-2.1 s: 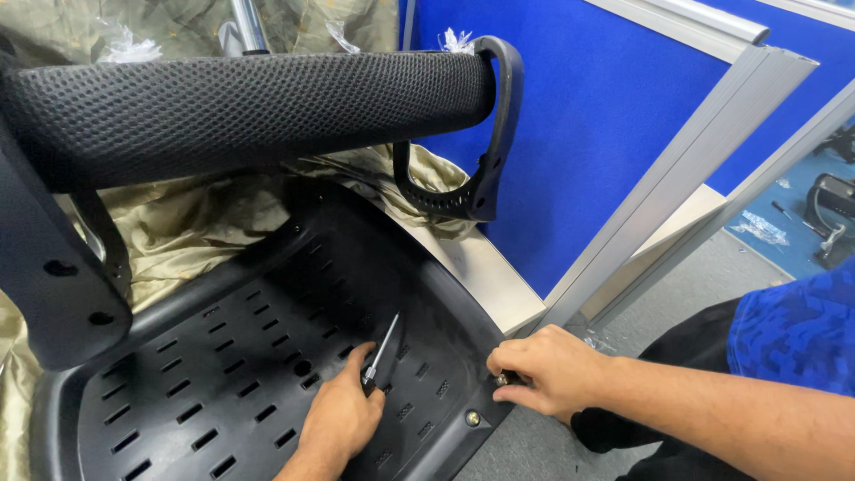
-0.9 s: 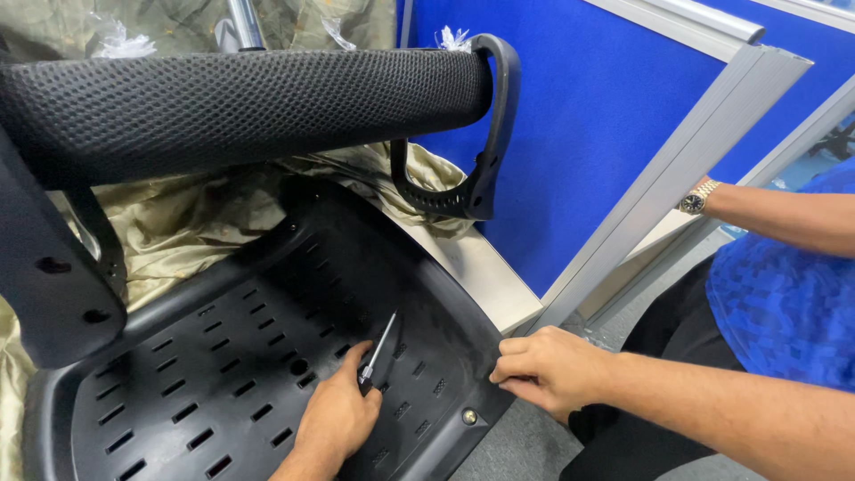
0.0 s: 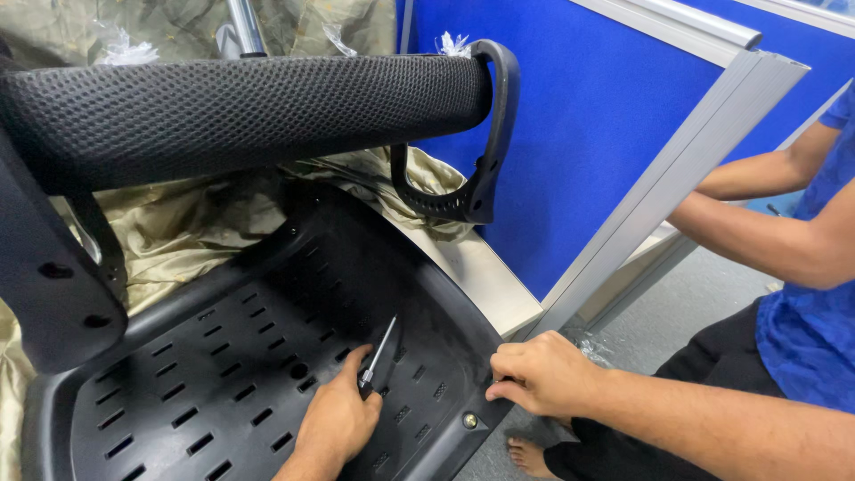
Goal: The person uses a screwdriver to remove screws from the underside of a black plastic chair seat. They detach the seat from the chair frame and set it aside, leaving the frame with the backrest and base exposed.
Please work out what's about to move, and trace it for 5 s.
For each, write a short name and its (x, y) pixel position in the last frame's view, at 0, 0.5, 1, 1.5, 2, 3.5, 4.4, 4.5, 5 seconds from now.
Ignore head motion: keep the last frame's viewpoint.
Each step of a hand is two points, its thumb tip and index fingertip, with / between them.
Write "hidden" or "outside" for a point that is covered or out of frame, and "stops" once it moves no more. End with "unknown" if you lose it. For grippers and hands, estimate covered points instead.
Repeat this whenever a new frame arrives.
black perforated plastic chair panel: (274, 369) (274, 369) (274, 369) (274, 369) (274, 369) (274, 369) (274, 369) (274, 369) (295, 379)
brass screw: (499, 381) (500, 380) (501, 382) (500, 379) (500, 377) (496, 374) (506, 395) stops
left hand: (376, 398)/(363, 345) (375, 399)/(363, 345) (376, 400)/(362, 346) (376, 400)/(363, 347) (376, 400)/(362, 346) (372, 401)/(361, 346) (375, 400)/(361, 347) (375, 401)/(361, 347) (385, 404)/(379, 353)
right hand: (491, 397)/(507, 383) (495, 399)/(499, 380) (504, 398)/(505, 384) (506, 396)/(501, 385) (488, 393)/(491, 369) (484, 389)/(488, 359) (496, 383)/(504, 345) (499, 339)/(508, 306) (485, 324)/(471, 336)

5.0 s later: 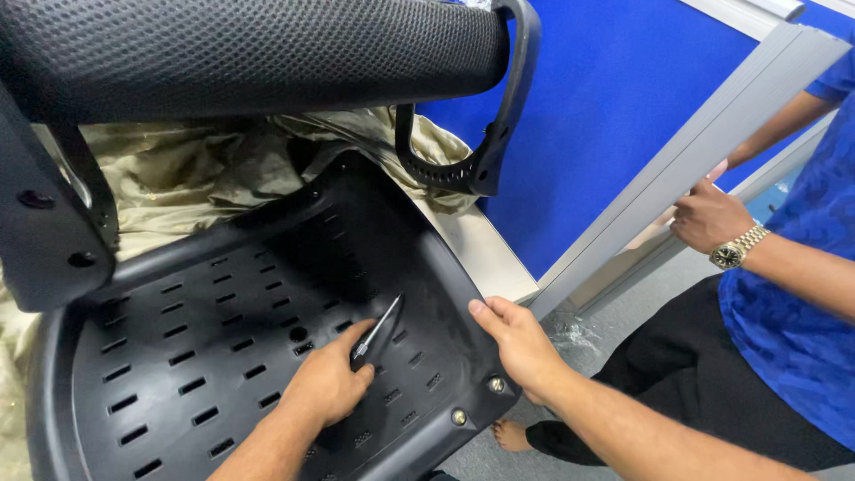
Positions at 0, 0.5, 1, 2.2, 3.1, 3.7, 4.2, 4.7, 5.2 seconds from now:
black perforated plastic chair panel: (281, 337) (284, 347) (311, 352) (324, 317) (296, 306) stops
black-handled screwdriver: (362, 349) (291, 361) (39, 476) (121, 460) (307, 265) (316, 253) (203, 242) (177, 234) (170, 238)
left hand: (368, 372)/(367, 322) (306, 374)/(294, 336) (97, 454)/(64, 469) (163, 436)/(163, 438) (301, 275)/(319, 274) (130, 267)/(106, 270) (102, 258)/(89, 270) (101, 254)/(99, 270) (99, 256)/(100, 271)
right hand: (477, 305)/(460, 315) (460, 330)/(458, 326) (463, 329)/(459, 319) (405, 371)/(398, 370) (325, 309)/(291, 283) (305, 281)/(293, 281) (146, 249)/(121, 236) (125, 245)/(112, 238) (107, 249)/(107, 249)

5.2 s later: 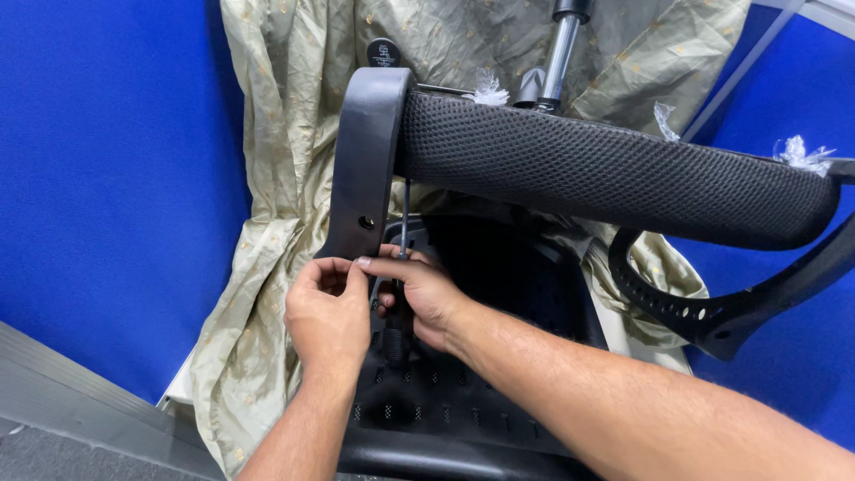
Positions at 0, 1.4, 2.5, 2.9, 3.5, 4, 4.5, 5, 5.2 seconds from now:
black-handled screwdriver: (401, 267) (454, 320) (560, 366) (423, 291) (420, 264) (421, 264) (416, 265) (416, 264) (408, 267)
left hand: (356, 263)/(350, 273) (304, 389)/(302, 385) (337, 289)/(329, 288) (347, 234)/(341, 242) (352, 226)/(341, 237) stops
right hand: (364, 262)/(361, 259) (435, 329)/(430, 317) (537, 345)/(520, 354) (388, 261)/(371, 234) (385, 212)/(371, 229) (385, 211)/(373, 246) (381, 213)/(374, 247) (376, 216)/(382, 248) (379, 215)/(377, 239)

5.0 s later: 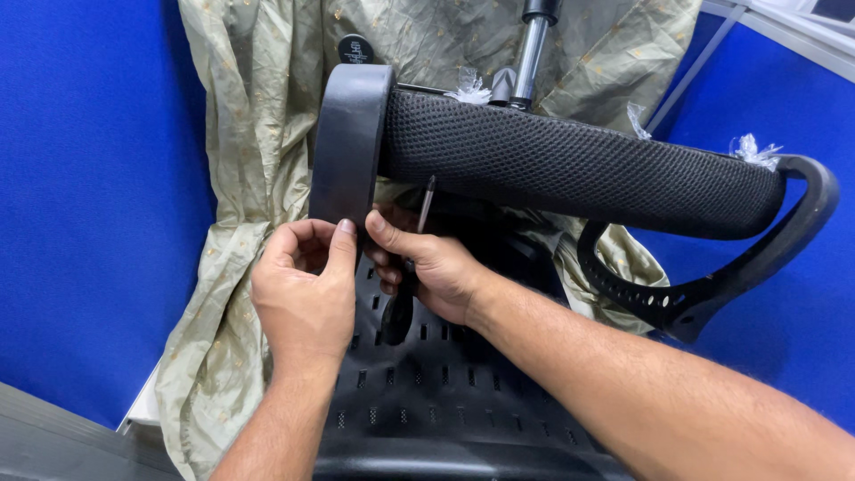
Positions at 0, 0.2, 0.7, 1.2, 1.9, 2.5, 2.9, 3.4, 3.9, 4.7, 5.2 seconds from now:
black-handled screwdriver: (412, 261) (404, 264) (418, 272) (511, 327) (584, 348) (511, 373) stops
left hand: (347, 225)/(338, 236) (347, 222)/(340, 233) (349, 222)/(348, 237) (463, 310)/(475, 315) (565, 341)/(577, 380) (507, 393)/(487, 365) stops
right hand: (372, 214)/(377, 246) (374, 214)/(372, 237) (373, 226)/(372, 249) (535, 259)/(474, 284) (576, 381)/(565, 357) (610, 414)/(603, 415) (606, 430)/(598, 420) (600, 429)/(601, 424) (602, 432)/(598, 424) stops

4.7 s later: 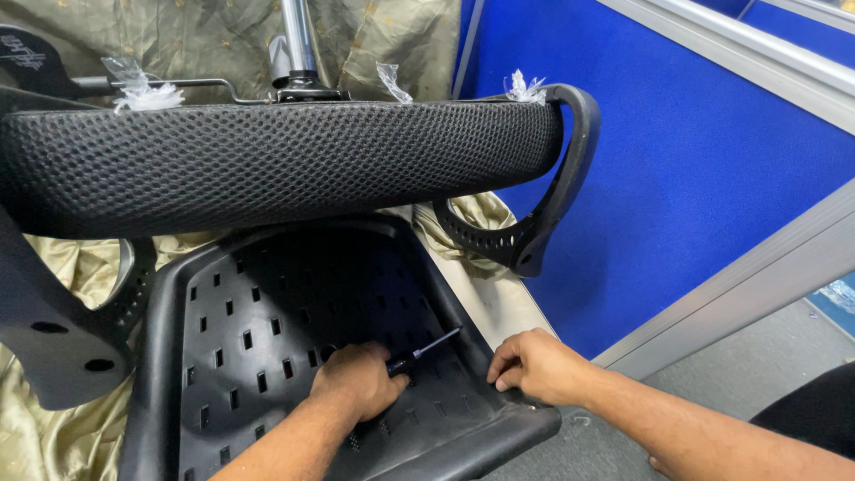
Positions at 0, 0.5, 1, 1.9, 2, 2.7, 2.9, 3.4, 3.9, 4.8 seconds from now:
right hand: (500, 387)/(495, 380) (501, 385)/(493, 377) (499, 386)/(496, 377) (494, 390)/(515, 381) (494, 391)/(508, 377) (498, 387)/(510, 380) (495, 384)/(488, 366) (497, 388)/(500, 381) (493, 388)/(505, 380) (491, 383)/(488, 374)

